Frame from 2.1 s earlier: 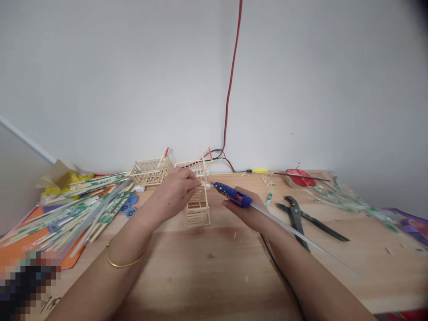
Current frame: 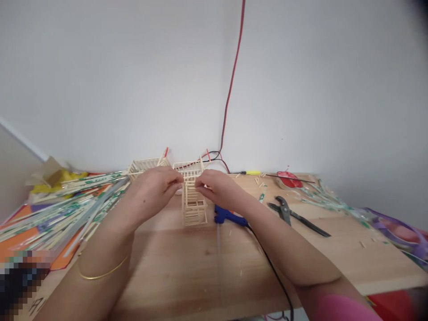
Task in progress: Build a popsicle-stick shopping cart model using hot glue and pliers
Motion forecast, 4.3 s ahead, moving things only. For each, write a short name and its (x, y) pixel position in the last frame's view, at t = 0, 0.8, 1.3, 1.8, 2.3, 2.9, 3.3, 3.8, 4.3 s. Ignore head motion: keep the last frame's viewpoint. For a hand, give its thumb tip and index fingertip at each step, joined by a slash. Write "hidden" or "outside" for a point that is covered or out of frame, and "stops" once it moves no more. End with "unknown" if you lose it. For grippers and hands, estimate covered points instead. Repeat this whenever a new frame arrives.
long wooden stick: hidden hidden (241, 205) (241, 205) (247, 188) (220, 215) (204, 195) (201, 186) (200, 186)
left hand: (181, 183)/(183, 187) (183, 179)/(179, 187) (192, 181)/(179, 197) unknown
right hand: (199, 187)/(200, 191) (210, 179)/(211, 183) (253, 182)/(253, 191) (258, 193)/(262, 198) (251, 195)/(253, 200) (236, 236)/(235, 236) (222, 198)/(216, 201) (210, 187)/(207, 189) (208, 189)/(205, 192)

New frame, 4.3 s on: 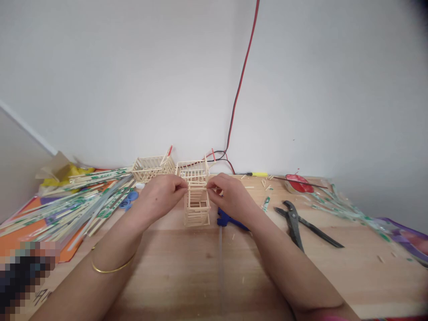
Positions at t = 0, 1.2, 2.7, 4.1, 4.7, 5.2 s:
black cutting pliers: (297, 221) (297, 221) hidden (246, 294) (240, 287) (240, 284)
long wooden stick: (204, 187) (204, 185) (220, 229) (246, 248) (240, 236) (238, 231)
left hand: (185, 189)/(184, 198) (194, 189)/(198, 186) (204, 260)/(206, 262) (223, 270)/(225, 268) (220, 263)/(219, 265) (217, 258)/(218, 260)

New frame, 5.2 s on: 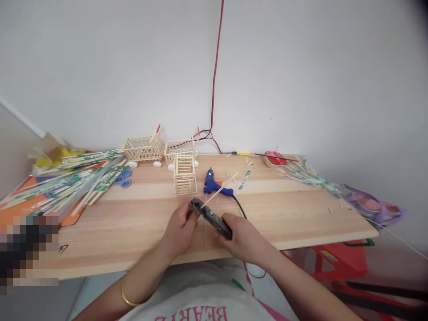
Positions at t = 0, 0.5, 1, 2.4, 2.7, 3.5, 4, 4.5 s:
black cutting pliers: (214, 220) (220, 216) (217, 214) (217, 215) (242, 203) (273, 182) stops
long wooden stick: (217, 191) (222, 185) (224, 183) (220, 182) (220, 182) (225, 182) (218, 203) (213, 211)
short wooden stick: hidden hidden hidden (203, 210) (200, 206) (209, 209) (207, 211) (210, 219)
left hand: (199, 210)/(200, 212) (201, 205)/(203, 209) (198, 203)/(203, 205) (206, 212)/(203, 220) (203, 209)/(201, 212) (213, 206)/(212, 208) (211, 207)/(210, 211) (217, 218)/(215, 219)
right hand: (222, 233)/(225, 233) (234, 241)/(220, 219) (232, 242)/(217, 214) (221, 229)/(234, 235) (242, 216)/(247, 214) (238, 183)/(233, 179) (233, 184)/(225, 188) (218, 192)/(212, 195)

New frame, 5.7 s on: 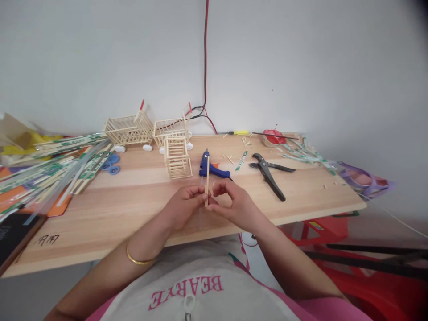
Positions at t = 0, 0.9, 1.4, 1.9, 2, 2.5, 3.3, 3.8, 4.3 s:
black cutting pliers: (269, 173) (269, 173) (268, 171) (241, 200) (235, 202) (222, 203) (220, 200) (214, 198) (213, 198)
long wooden stick: (208, 180) (218, 183) (213, 178) (213, 175) (214, 176) (217, 182) (215, 181) (209, 181) (210, 182)
short wooden stick: (205, 196) (208, 193) (206, 187) hidden hidden hidden hidden hidden hidden
left hand: (212, 196)/(214, 198) (210, 195)/(213, 203) (206, 191)/(209, 197) (200, 192)/(207, 189) (200, 193)/(208, 189) (197, 196)/(206, 192) (202, 195)/(206, 197) (199, 195)/(201, 202) (199, 193)/(202, 199)
right hand: (211, 205)/(213, 195) (218, 194)/(219, 182) (268, 181)/(274, 167) (246, 218)/(243, 195) (239, 220)/(235, 195) (229, 220)/(225, 200) (221, 214)/(233, 216) (214, 210)/(230, 219) (213, 209)/(229, 216)

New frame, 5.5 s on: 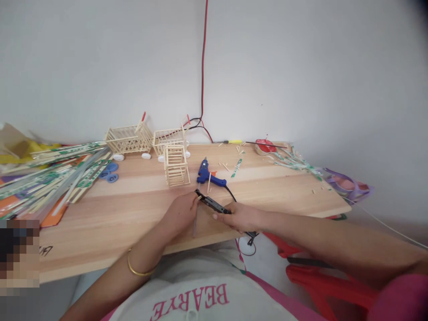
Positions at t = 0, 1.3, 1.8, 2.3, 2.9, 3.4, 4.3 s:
black cutting pliers: (213, 204) (250, 180) (250, 180) (250, 180) (250, 180) (251, 182) (224, 203)
long wooden stick: (209, 183) (202, 195) (200, 194) (202, 195) (201, 194) stops
left hand: (198, 199)/(201, 205) (205, 197)/(205, 198) (205, 196)/(203, 200) (206, 197)/(207, 201) (205, 198)/(205, 201) (201, 198)/(202, 202) (198, 198)/(203, 194)
right hand: (212, 215)/(230, 222) (212, 203)/(214, 208) (207, 212)/(207, 207) (207, 210)/(207, 210) (218, 202)/(221, 194) (247, 189)/(259, 183) (228, 221)/(226, 198)

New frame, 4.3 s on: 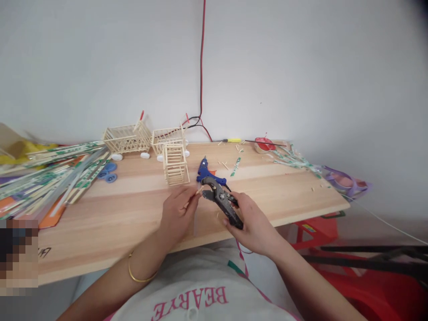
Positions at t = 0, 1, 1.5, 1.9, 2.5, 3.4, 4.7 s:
black cutting pliers: (224, 202) (218, 205) (219, 207) (220, 209) (231, 195) (262, 177) (262, 177)
long wooden stick: (201, 190) (205, 191) (206, 193) (203, 197) (199, 192) (201, 190) (171, 150)
short wooden stick: hidden hidden hidden hidden (193, 193) (187, 186) (149, 156)
short wooden stick: hidden hidden hidden hidden (196, 192) (192, 185) (153, 157)
left hand: (198, 197)/(204, 193) (198, 199)/(205, 192) (199, 199)/(204, 198) (200, 201)/(203, 204) (197, 196)/(199, 201) (203, 189)/(195, 191) (162, 153)/(164, 154)
right hand: (228, 220)/(226, 197) (223, 221)/(219, 207) (222, 223)/(228, 222) (220, 223)/(230, 231) (233, 206)/(241, 208) (212, 183)/(205, 181) (181, 150)/(179, 153)

